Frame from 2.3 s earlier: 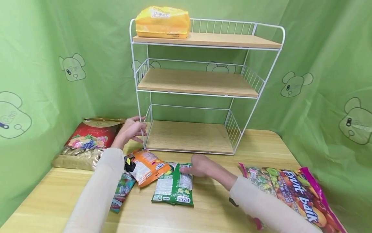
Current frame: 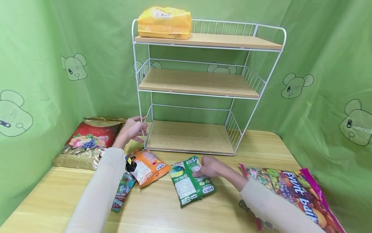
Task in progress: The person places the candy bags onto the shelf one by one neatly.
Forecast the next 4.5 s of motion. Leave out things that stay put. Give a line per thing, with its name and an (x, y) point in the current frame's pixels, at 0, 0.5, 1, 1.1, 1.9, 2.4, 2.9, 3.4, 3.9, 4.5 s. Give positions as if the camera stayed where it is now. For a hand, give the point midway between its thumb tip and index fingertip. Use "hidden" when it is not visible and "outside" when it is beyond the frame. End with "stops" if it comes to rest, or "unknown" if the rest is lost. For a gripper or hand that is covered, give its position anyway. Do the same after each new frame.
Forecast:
green Fox's candy bag: (192, 181) (194, 179) (201, 164) (201, 161) (189, 166) (196, 170) (195, 170) (192, 176) (195, 177) (196, 177)
right hand: (206, 173) (208, 166) (211, 152) (211, 150) (206, 169) (203, 171) (208, 169) (208, 172) (207, 169) (215, 167)

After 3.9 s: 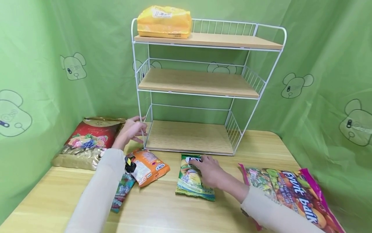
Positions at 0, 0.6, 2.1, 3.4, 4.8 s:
green Fox's candy bag: (195, 177) (196, 177) (197, 175) (198, 169) (215, 121)
right hand: (207, 169) (215, 167) (212, 162) (214, 155) (234, 106)

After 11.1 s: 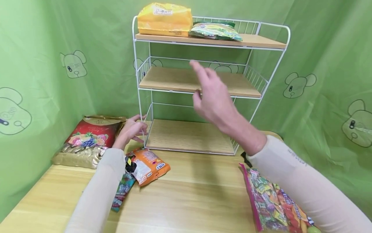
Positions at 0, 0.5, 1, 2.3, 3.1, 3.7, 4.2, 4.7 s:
orange Fox's Fruits candy bag: (148, 166) (148, 166) (148, 166) (146, 167) (167, 171) (173, 172) (175, 171) (182, 168)
right hand: (204, 78) (191, 135) (179, 158) (164, 170) (186, 184) (192, 183) (198, 177) (203, 170)

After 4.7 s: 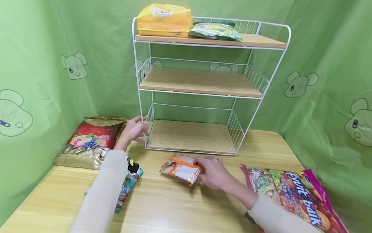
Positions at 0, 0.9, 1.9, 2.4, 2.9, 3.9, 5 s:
orange Fox's Fruits candy bag: (183, 168) (199, 159) (204, 175) (205, 175) (203, 174) (206, 170) (207, 170)
right hand: (205, 171) (213, 149) (223, 155) (232, 162) (221, 173) (222, 164) (223, 163)

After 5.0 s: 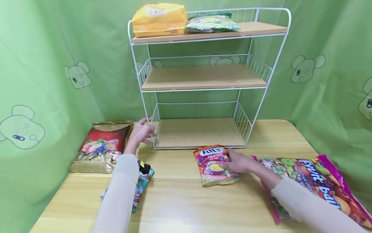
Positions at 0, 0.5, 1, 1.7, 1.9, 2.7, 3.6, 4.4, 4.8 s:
orange Fox's Fruits candy bag: (216, 165) (216, 165) (215, 165) (215, 165) (215, 165) (215, 163) (217, 156) (227, 136) (230, 132)
right hand: (231, 157) (233, 162) (231, 160) (232, 158) (232, 157) (233, 154) (236, 147) (248, 128) (251, 123)

